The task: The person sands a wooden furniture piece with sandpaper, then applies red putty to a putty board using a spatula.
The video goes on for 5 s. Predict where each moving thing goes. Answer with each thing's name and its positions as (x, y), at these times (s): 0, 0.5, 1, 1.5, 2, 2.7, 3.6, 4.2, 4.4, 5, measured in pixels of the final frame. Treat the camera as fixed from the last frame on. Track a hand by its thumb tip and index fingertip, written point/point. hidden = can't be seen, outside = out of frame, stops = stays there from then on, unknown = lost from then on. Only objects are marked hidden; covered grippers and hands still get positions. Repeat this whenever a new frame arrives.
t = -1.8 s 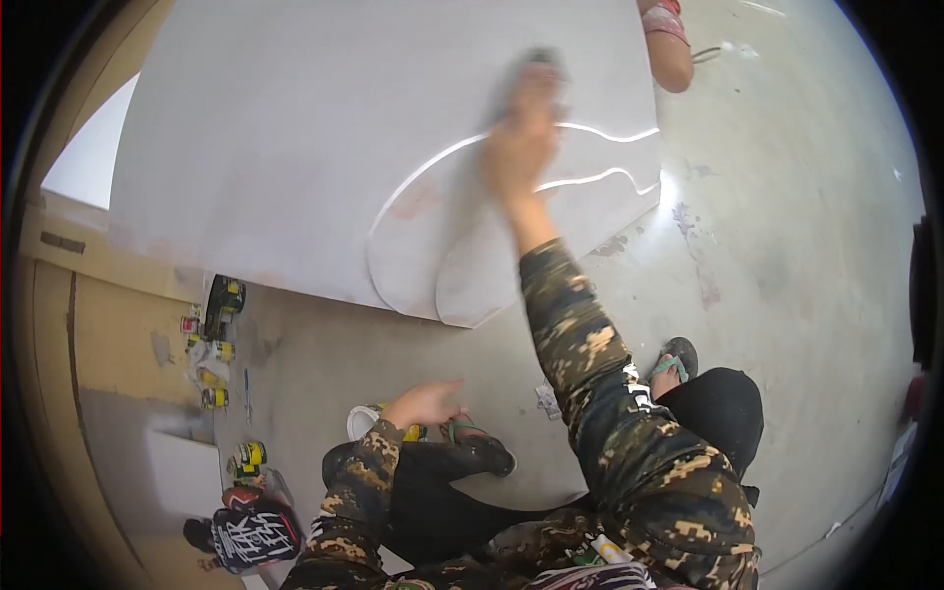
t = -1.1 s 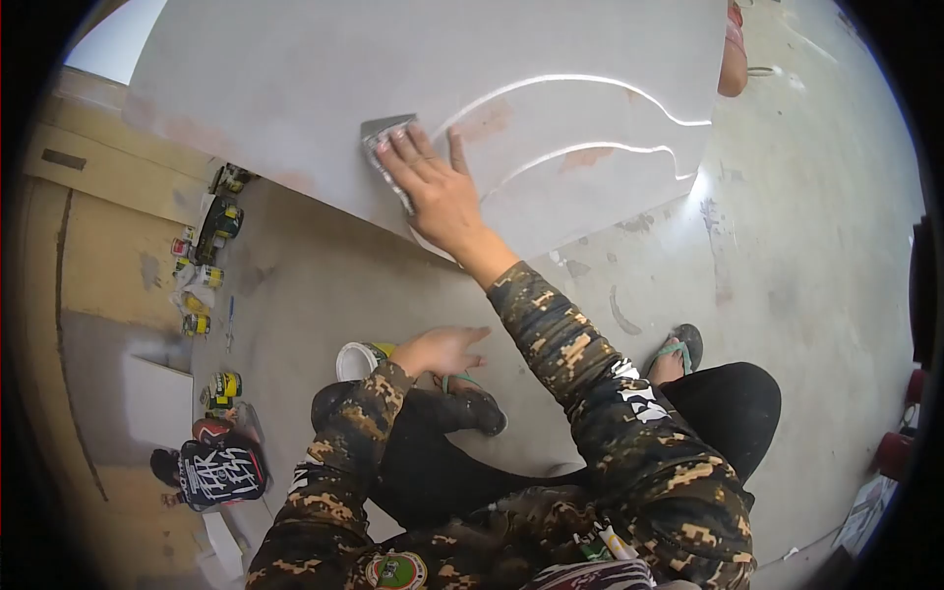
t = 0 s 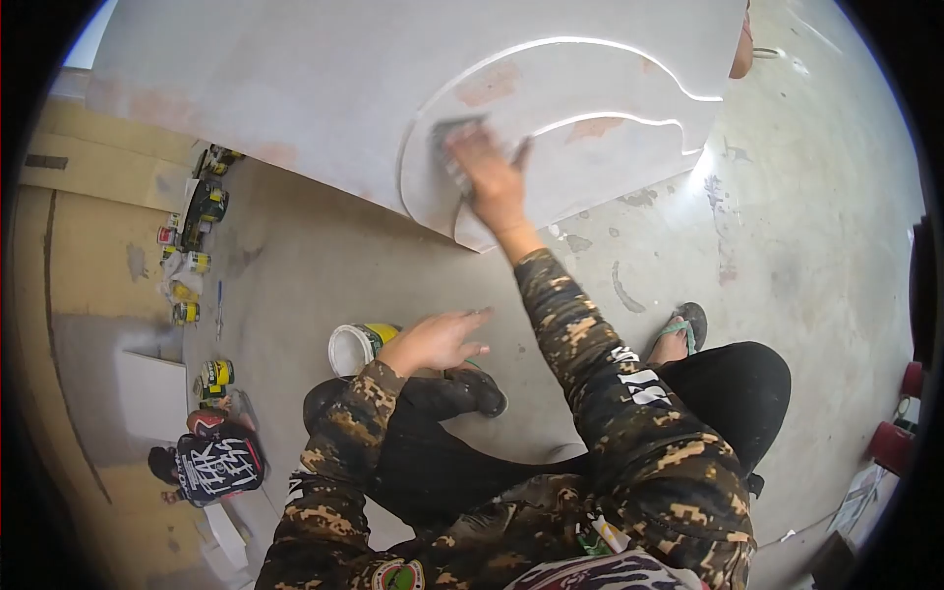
folded dark sandpaper: (456, 142) (422, 135) (451, 119) (384, 167) (512, 74) (509, 285) (519, 237) (576, 136) (512, 176) (600, 138)
left hand: (478, 348)/(484, 311) (479, 346)/(488, 308) (484, 350)/(494, 315) (478, 351)/(482, 323) (473, 354)/(479, 324) (488, 385)/(471, 376) (495, 390)/(480, 376) (479, 387)/(471, 366) (490, 393)/(486, 370) (484, 394)/(482, 373)
right hand: (477, 166)/(458, 131) (450, 161)/(426, 131) (463, 146)/(453, 109) (412, 202)/(390, 166) (491, 117)/(499, 72) (512, 282)/(501, 279) (542, 234)/(522, 224) (541, 134)/(579, 134) (483, 187)/(517, 169) (583, 137)/(603, 132)

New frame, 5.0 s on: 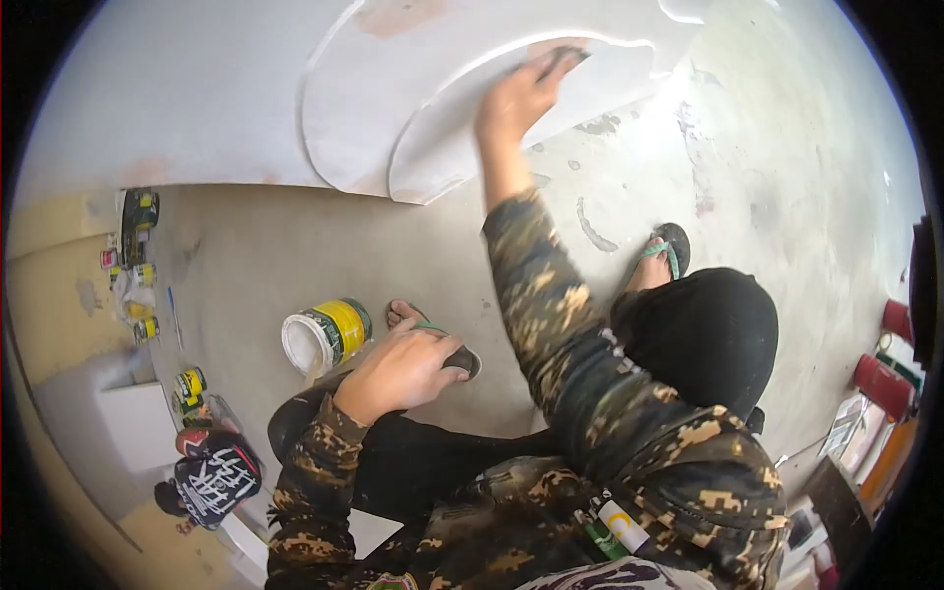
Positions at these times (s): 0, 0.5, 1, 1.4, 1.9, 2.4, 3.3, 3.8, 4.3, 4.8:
folded dark sandpaper: (563, 60) (564, 109) (606, 78) (638, 71) (654, 68) (672, 78) (643, 85) (605, 94) (504, 130) (453, 178)
left hand: (460, 382)/(453, 356) (467, 367)/(470, 329) (467, 341)/(472, 299) (468, 318)/(471, 279) (472, 317)/(477, 275) (477, 311)/(476, 266) (470, 316)/(476, 274) (465, 337)/(471, 299) (450, 389)/(451, 359) (461, 394)/(453, 367)
right hand: (543, 60)/(565, 53) (554, 102)/(542, 112) (601, 72)/(595, 66) (634, 68)/(620, 69) (652, 64)/(646, 67) (677, 77)/(661, 76) (634, 80)/(643, 83) (611, 90)/(601, 93) (493, 120)/(507, 129) (469, 161)/(445, 156)

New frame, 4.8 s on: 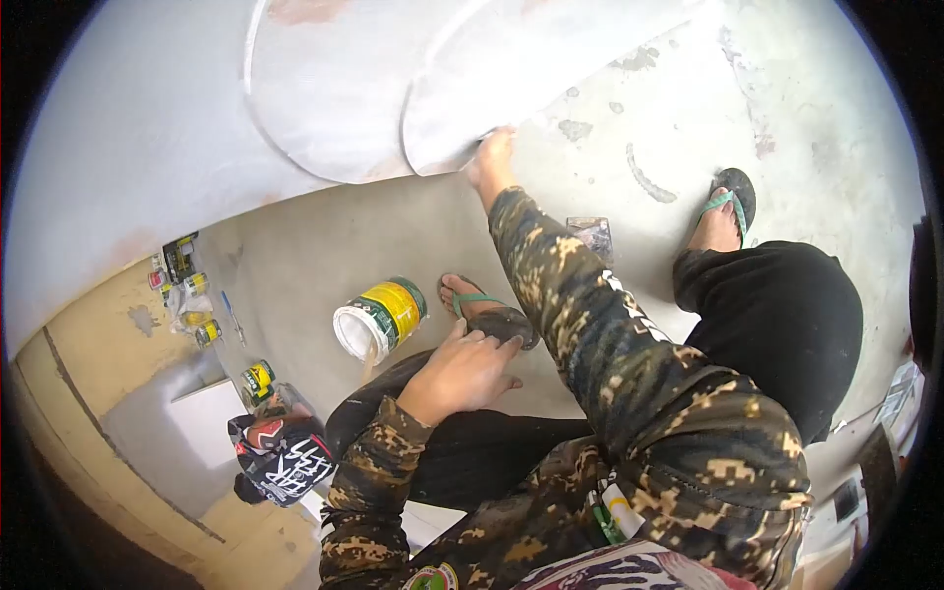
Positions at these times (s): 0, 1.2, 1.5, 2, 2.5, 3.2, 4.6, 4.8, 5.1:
folded dark sandpaper: (484, 140) (570, 70) (616, 46) (671, 14) outside (410, 29) (443, 145) (451, 263) (470, 238)
left hand: (515, 383)/(506, 354) (537, 364)/(525, 336) (541, 356)/(527, 330) (536, 354)/(512, 337) (532, 385)/(514, 367) (516, 401)/(496, 387) (528, 395)/(512, 374) (531, 389)/(511, 370) (531, 387)/(506, 377)
right hand: (497, 120)/(471, 118) (561, 60)/(565, 52) (602, 49)/(612, 47) (669, 17)/(656, 17) (535, 23)/outside (419, 63)/(478, 2) (438, 160)/(466, 124) (451, 253)/(457, 237) (471, 240)/(489, 210)

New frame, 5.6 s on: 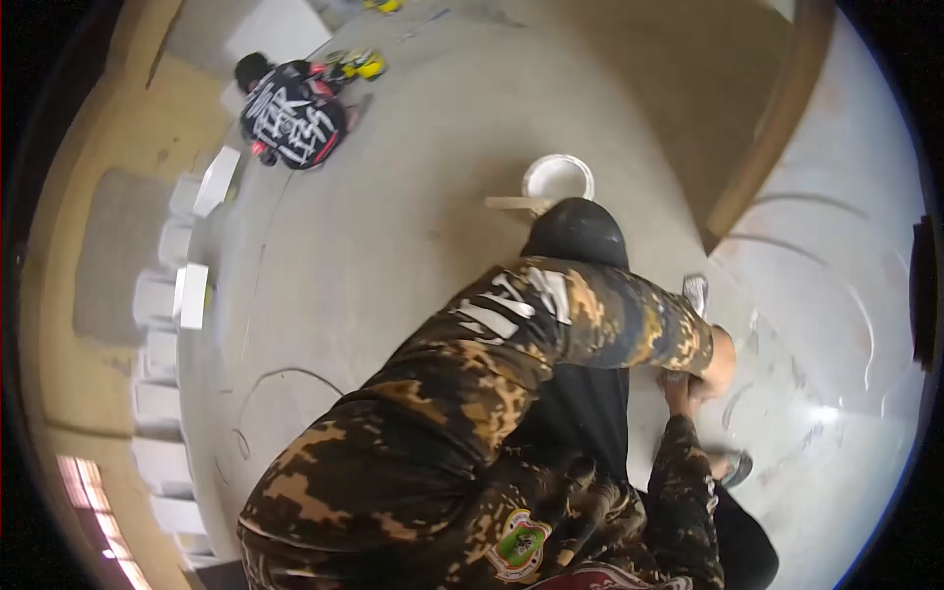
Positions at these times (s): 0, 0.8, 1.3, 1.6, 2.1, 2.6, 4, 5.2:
stained metal putty plate: hidden hidden (784, 258) (790, 268) (813, 245) hidden (792, 208) (775, 204)
flat metal spatula blade: hidden hidden (784, 269) (794, 278) (816, 261) hidden (788, 248) (814, 235)
left hand: (687, 386)/(693, 379) (762, 308)/(763, 279) (778, 252)/(776, 238) (790, 251)/(792, 233) (818, 244)/(793, 219) (808, 269)/(812, 253) (796, 211)/(807, 212) (788, 218)/(785, 190)
right hand: (661, 350)/(680, 341) (770, 299)/(778, 277) (805, 260)/(791, 243) (825, 270)/(808, 248) (834, 259)/(826, 229) (830, 277)/(833, 255) (843, 273)/(829, 252) (826, 265)/(821, 261)

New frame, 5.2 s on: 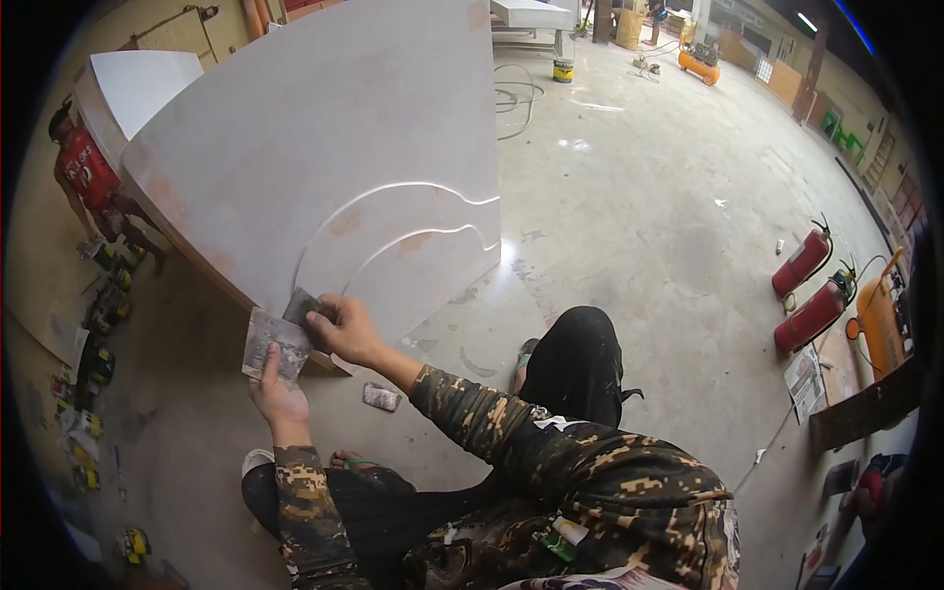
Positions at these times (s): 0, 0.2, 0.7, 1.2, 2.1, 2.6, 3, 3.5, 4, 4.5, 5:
stained metal putty plate: (274, 345) (282, 349) (278, 354) (288, 360) (273, 354) (290, 365) (272, 354) (286, 365) (269, 354) (274, 354) (281, 353)
flat metal spatula blade: (305, 313) (302, 317) (304, 326) (341, 389) (318, 366) (341, 399) (316, 373) (341, 397) (315, 374) (334, 367) (313, 339)
left hand: (272, 347)/(266, 334) (283, 347)/(279, 334) (279, 351)/(268, 341) (302, 365)/(293, 352) (274, 353)/(259, 343) (300, 369)/(290, 361) (275, 352)/(262, 343) (295, 365)/(287, 360) (267, 352)/(255, 344) (284, 357)/(276, 348) (280, 353)/(269, 340)
right hand: (311, 317)/(313, 318) (307, 327)/(308, 312) (305, 335)/(309, 328) (320, 371)/(328, 364) (304, 348)/(309, 333) (317, 377)/(330, 372) (302, 343)/(311, 339) (313, 369)/(329, 368) (302, 345)/(311, 338) (311, 343)/(330, 338) (309, 325)/(310, 328)

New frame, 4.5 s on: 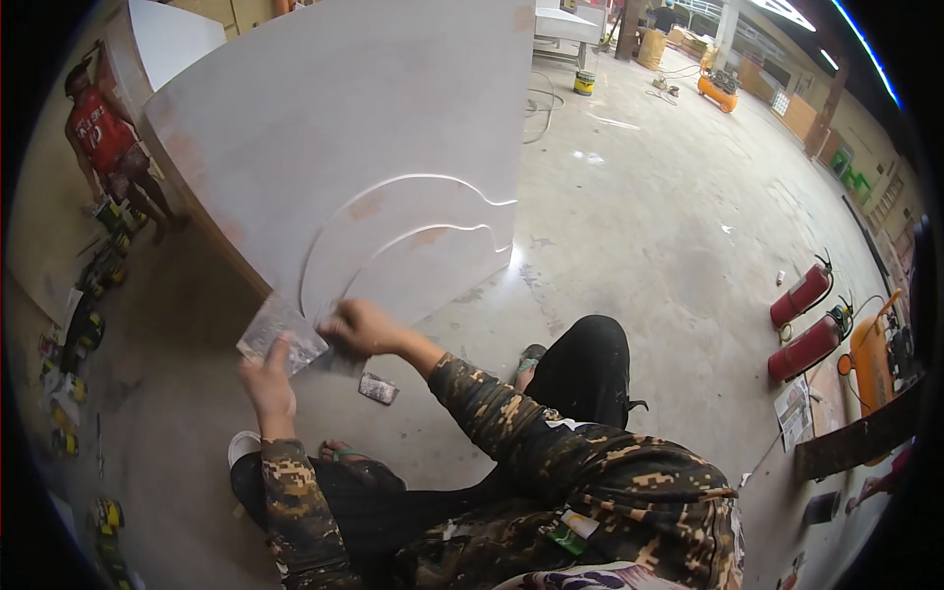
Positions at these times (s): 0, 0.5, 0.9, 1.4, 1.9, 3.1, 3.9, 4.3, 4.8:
stained metal putty plate: (280, 335) (287, 334) (275, 333) (282, 340) (248, 334) (292, 362) (287, 327) (285, 308) (297, 322)
flat metal spatula blade: (342, 354) (322, 323) (318, 301) (330, 373) (335, 318) (317, 335) (284, 350) (280, 358) (318, 293)
left hand: (291, 338)/(282, 328) (286, 334)/(275, 320) (274, 330)/(266, 320) (290, 340)/(283, 330) (231, 336)/(224, 332) (280, 334)/(281, 340) (270, 333)/(262, 319) (287, 347)/(280, 323) (288, 340)/(279, 318)
right hand: (321, 327)/(340, 323) (320, 308)/(319, 311) (317, 309)/(319, 295) (318, 356)/(322, 346) (339, 299)/(338, 291) (316, 337)/(311, 319) (291, 325)/(281, 324) (285, 332)/(274, 335) (328, 277)/(314, 282)

